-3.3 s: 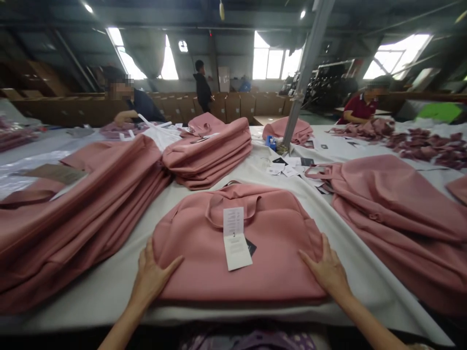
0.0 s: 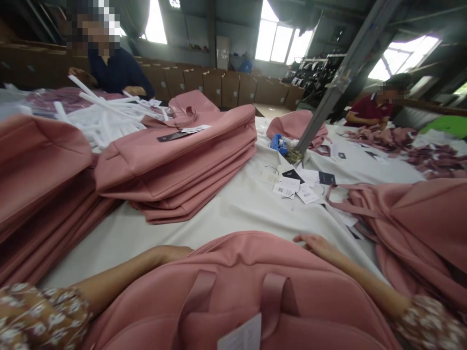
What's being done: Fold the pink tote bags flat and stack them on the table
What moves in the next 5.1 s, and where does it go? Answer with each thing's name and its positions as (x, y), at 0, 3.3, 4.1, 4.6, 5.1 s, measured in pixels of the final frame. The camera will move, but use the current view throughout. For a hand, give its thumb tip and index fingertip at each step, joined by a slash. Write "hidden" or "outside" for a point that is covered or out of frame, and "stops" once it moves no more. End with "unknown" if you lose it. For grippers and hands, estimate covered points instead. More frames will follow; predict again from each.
pink tote bag: (244, 306) (241, 311) (260, 301) (296, 335) (257, 314)
left hand: (204, 270)/(197, 273) (203, 282)/(192, 289) (213, 325)/(212, 315) unknown

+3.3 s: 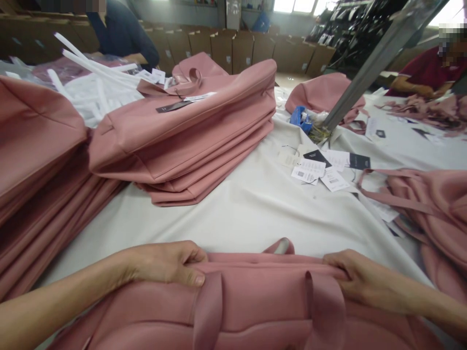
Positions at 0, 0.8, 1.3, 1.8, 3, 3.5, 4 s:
pink tote bag: (255, 311) (280, 307) (320, 345) (274, 316) (239, 265) (243, 290) (247, 319)
left hand: (211, 279)/(200, 281) (223, 329)/(222, 316) unknown
right hand: (323, 276)/(331, 280) (307, 245)/(292, 239) (275, 342)/(262, 329) (264, 244)/(267, 260) unknown

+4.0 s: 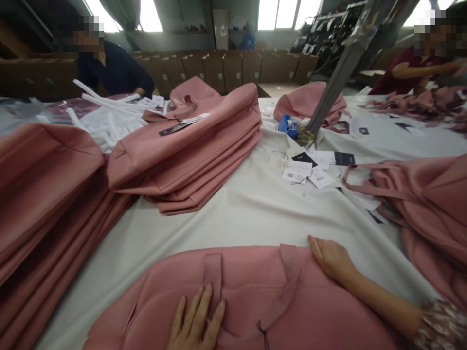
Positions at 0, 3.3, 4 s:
pink tote bag: (248, 306) (181, 121) (180, 121)
left hand: (220, 342)/(222, 304) (110, 103)/(117, 108) (118, 159)/(116, 176)
right hand: (312, 243)/(310, 246) (214, 127)/(219, 131) (216, 134)/(223, 137)

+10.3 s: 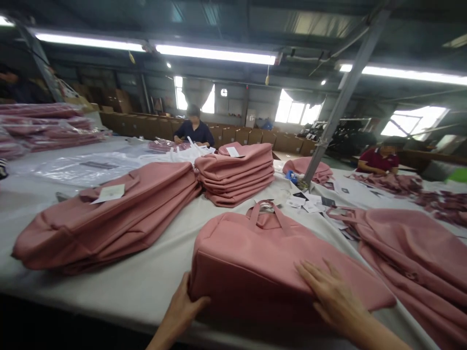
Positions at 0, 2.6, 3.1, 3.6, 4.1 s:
pink tote bag: (281, 267) (273, 253) (255, 253) (277, 258) (284, 248)
left hand: (208, 289)/(200, 268) (276, 306)/(281, 275) (267, 292)/(273, 272) (296, 309)/(309, 274) (283, 315)/(302, 293)

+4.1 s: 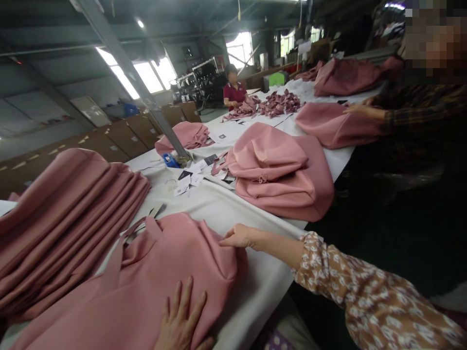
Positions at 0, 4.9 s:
pink tote bag: (142, 297) outside
left hand: (205, 332)/(206, 294) outside
right hand: (217, 247)/(224, 250) outside

